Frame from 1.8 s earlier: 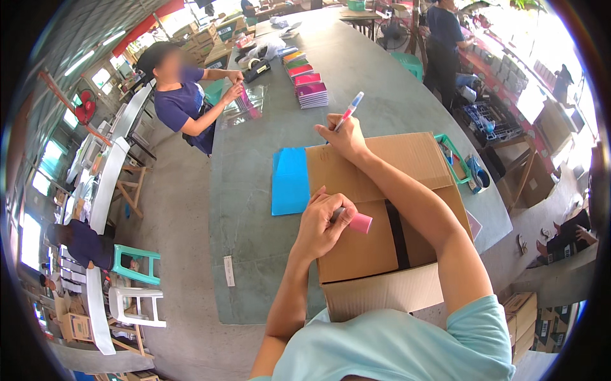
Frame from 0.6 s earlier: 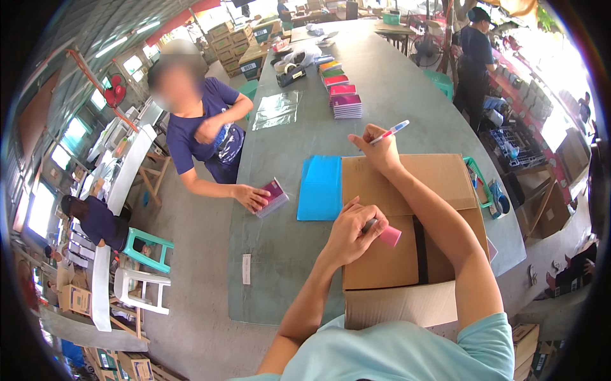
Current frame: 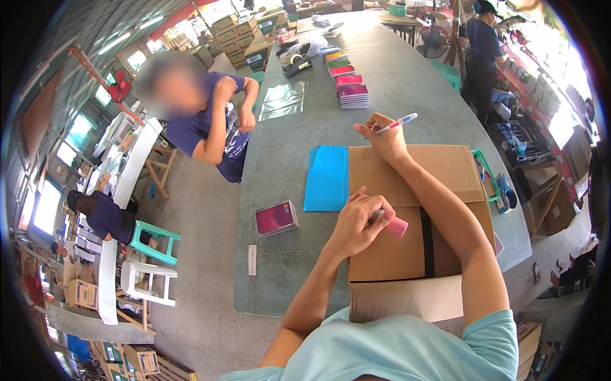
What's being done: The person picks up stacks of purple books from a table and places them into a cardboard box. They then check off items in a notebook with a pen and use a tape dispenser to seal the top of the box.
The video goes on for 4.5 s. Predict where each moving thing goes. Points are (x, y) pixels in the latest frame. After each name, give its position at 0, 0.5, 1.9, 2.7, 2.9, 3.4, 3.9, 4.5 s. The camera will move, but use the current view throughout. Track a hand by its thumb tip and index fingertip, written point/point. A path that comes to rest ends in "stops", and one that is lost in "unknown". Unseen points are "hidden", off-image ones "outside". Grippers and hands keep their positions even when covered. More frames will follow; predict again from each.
right hand: (356, 128)/(370, 132) (356, 127)/(369, 132) (357, 126)/(369, 130) (362, 134)/(376, 136) stops

